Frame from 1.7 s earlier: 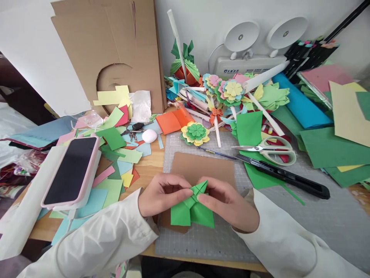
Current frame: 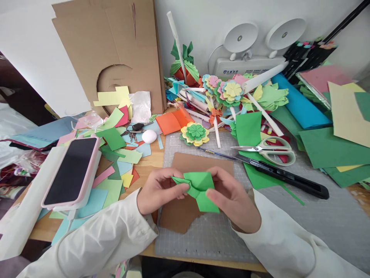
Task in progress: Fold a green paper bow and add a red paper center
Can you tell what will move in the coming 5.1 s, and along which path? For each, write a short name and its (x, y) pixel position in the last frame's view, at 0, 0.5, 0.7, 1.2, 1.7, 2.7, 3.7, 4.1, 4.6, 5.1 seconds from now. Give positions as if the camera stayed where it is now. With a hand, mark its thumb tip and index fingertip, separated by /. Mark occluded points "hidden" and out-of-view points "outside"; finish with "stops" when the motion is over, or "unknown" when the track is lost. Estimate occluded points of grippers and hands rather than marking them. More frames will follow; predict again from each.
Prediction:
green folded paper bow: (198, 190) (192, 183) (192, 188) (191, 203) (187, 198) (186, 209) (184, 207) (185, 210) stops
left hand: (190, 187)/(183, 186) (198, 198)/(192, 202) (195, 196)/(194, 198) (188, 192)/(190, 199) (189, 197)/(187, 197) (195, 199)/(187, 202) (192, 204)/(180, 206) (196, 200)/(185, 207) stops
right hand: (202, 190)/(203, 186) (204, 180)/(205, 177) (205, 184)/(205, 186) (216, 204)/(203, 214) (207, 206)/(197, 211) (202, 195)/(199, 197) (190, 211)/(196, 201) (193, 208)/(203, 200) (192, 208)/(205, 202) (191, 204)/(205, 203)

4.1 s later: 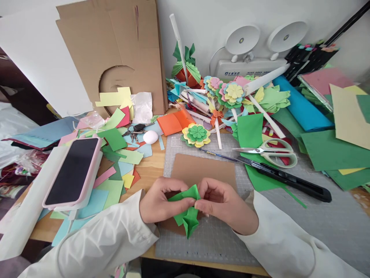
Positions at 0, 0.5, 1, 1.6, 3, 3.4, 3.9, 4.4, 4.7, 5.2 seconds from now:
green folded paper bow: (187, 212) (187, 212) (187, 213) (188, 214) (191, 214) (191, 220) (191, 230) (191, 230) (190, 207) (192, 204)
left hand: (198, 202)/(187, 209) (197, 202)/(188, 210) (196, 202)/(189, 210) (199, 200)/(190, 212) (199, 199)/(193, 210) (203, 209)/(192, 218) (206, 221)/(190, 228) (203, 220)/(193, 228) (197, 196)/(194, 199) (190, 193)/(195, 194)
right hand: (195, 210)/(204, 202) (194, 210)/(207, 204) (193, 206)/(207, 205) (196, 205)/(210, 204) (199, 195)/(215, 213) (199, 195)/(213, 210) (199, 198)/(211, 213) (200, 195)/(212, 214) (201, 191)/(210, 210) (203, 192)/(211, 208)

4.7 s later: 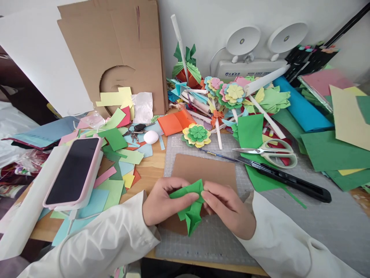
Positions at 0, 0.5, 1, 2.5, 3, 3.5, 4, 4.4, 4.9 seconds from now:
green folded paper bow: (190, 207) (192, 204) (191, 206) (188, 220) (188, 219) (189, 225) (189, 220) (189, 217) (189, 216)
left hand: (198, 196)/(195, 199) (191, 193)/(196, 194) (188, 184)/(193, 197) (203, 210)/(186, 218) (201, 211)/(185, 221) (203, 216)/(187, 222) (204, 210)/(188, 219) (201, 209)/(192, 216) (202, 207)/(195, 214)
right hand: (202, 191)/(210, 210) (204, 192)/(211, 208) (201, 194)/(212, 209) (199, 198)/(206, 207) (198, 202)/(204, 204) (199, 204)/(204, 207) (197, 201)/(203, 204) (197, 195)/(202, 203) (199, 192)/(203, 202)

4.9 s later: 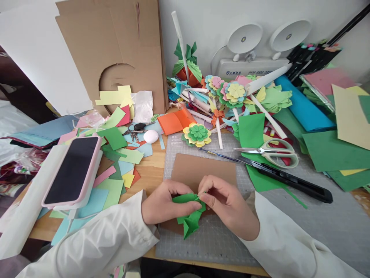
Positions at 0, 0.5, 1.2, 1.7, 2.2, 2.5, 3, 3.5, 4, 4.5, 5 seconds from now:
green folded paper bow: (189, 216) (191, 200) (190, 204) (189, 202) (188, 203) (187, 213) (187, 214) (187, 212) (186, 206) (192, 192) (185, 195)
left hand: (202, 207)/(195, 214) (197, 188)/(195, 200) (199, 189)/(191, 206) (200, 191)/(192, 203) (199, 196)/(188, 205) (202, 210)/(185, 216) (198, 213)/(189, 221) (198, 212)/(194, 219) (199, 204)/(189, 205) (193, 186)/(196, 179) (195, 194)/(192, 176)
right hand: (199, 192)/(204, 202) (199, 190)/(208, 196) (200, 192)/(210, 202) (201, 190)/(210, 200) (200, 195)/(210, 205) (198, 204)/(210, 210) (198, 200)/(206, 213) (202, 195)/(208, 207) (200, 193)/(207, 203) (209, 180)/(211, 190) (207, 189)/(206, 190)

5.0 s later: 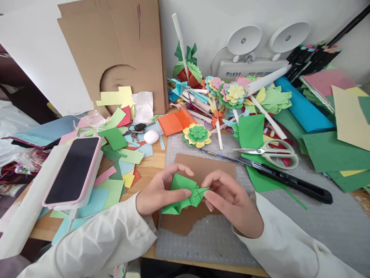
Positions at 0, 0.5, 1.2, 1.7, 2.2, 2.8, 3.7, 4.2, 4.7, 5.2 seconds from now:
green folded paper bow: (186, 195) (183, 205) (195, 185) (191, 186) (191, 187) (192, 198) (188, 196) (188, 197) (188, 194) (188, 198)
left hand: (195, 194)/(192, 176) (192, 189)/(201, 183) (196, 189)/(189, 203) (198, 193)/(190, 209) (200, 202)/(193, 216) (195, 212)/(200, 182) (195, 211)/(192, 188) (196, 216)/(193, 191) (194, 210)/(188, 185) (196, 217)/(191, 191)
right hand: (207, 189)/(206, 191) (210, 205)/(204, 210) (203, 203)/(194, 205) (196, 210)/(198, 208) (198, 206)/(208, 204) (205, 221)/(209, 215) (200, 201)/(206, 197) (200, 201)/(208, 200) (205, 199)/(212, 207) (199, 206)/(217, 214)

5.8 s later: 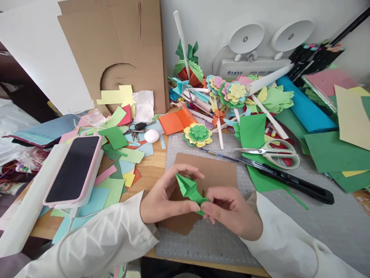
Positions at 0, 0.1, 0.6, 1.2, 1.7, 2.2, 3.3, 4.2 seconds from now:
green folded paper bow: (191, 192) (194, 184) (201, 177) (192, 209) (193, 200) (182, 211) (183, 221) (192, 208)
left hand: (199, 210)/(198, 176) (197, 198)/(196, 172) (195, 189)/(188, 185) (185, 207)/(167, 210) (197, 199)/(197, 192) (194, 196)/(195, 200) (196, 223)/(196, 210) (194, 210)/(197, 191)
right hand: (200, 203)/(214, 219) (199, 200)/(211, 215) (197, 197)/(207, 210) (210, 192)/(207, 181) (203, 194)/(209, 197) (201, 215)/(196, 208) (206, 237)/(200, 227) (212, 200)/(210, 206)

